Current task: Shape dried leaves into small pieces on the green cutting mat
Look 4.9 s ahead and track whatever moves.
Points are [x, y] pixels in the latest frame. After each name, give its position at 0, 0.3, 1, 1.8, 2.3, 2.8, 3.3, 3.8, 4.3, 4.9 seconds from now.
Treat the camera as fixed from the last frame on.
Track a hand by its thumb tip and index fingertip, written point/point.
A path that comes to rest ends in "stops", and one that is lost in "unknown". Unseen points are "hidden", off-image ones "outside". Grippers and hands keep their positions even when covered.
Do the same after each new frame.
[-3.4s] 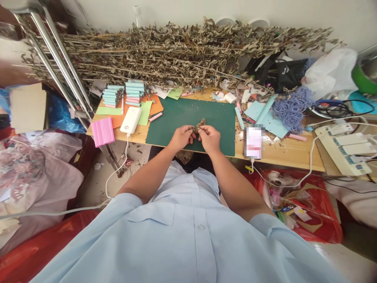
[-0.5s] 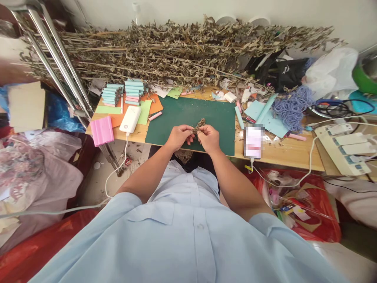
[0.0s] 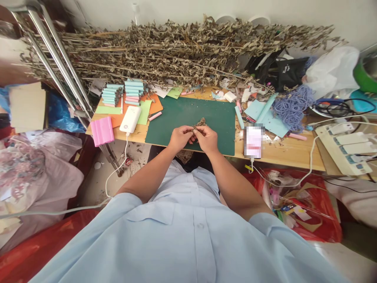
small clump of dried leaves: [195, 130] [194, 131] [195, 129] [197, 129] [197, 131] [200, 127] [197, 129] [201, 126] stops
left hand: [195, 132]/[196, 131] [194, 131]/[194, 132] [195, 131]/[192, 130] [196, 132]/[193, 131] [194, 133]/[194, 132] [193, 133]/[193, 131] [194, 131]/[193, 130] [188, 119]/[194, 125] [194, 135]/[192, 127] [193, 133]/[195, 129]
right hand: [195, 130]/[194, 129] [194, 132]/[195, 132] [195, 130]/[196, 128] [196, 129]/[198, 128] [195, 132]/[197, 129] [197, 129]/[201, 128] [194, 131]/[196, 127] [199, 128]/[203, 126] [200, 128]/[204, 126] [202, 127]/[206, 125]

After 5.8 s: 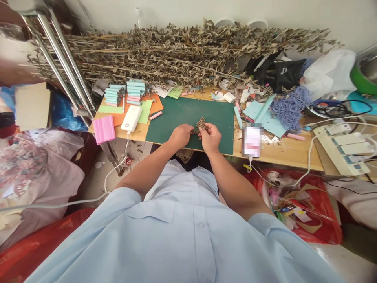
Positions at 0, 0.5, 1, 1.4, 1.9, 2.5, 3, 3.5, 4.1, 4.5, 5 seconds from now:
small clump of dried leaves: [201, 126] [197, 127] [196, 129] stops
right hand: [200, 126]/[203, 124] [196, 129]/[195, 125] [196, 129]/[194, 126] [193, 131]/[194, 127] [196, 131]/[195, 130] stops

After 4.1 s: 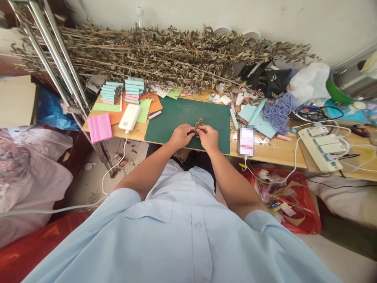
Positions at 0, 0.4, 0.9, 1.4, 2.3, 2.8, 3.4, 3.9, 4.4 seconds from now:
left hand: [193, 134]/[197, 132] [192, 133]/[197, 129] [192, 133]/[196, 129] [191, 132]/[195, 131] [190, 132]/[195, 128] [191, 129]/[194, 129] [190, 129]/[192, 128] [190, 126]/[190, 125] [190, 134]/[194, 129]

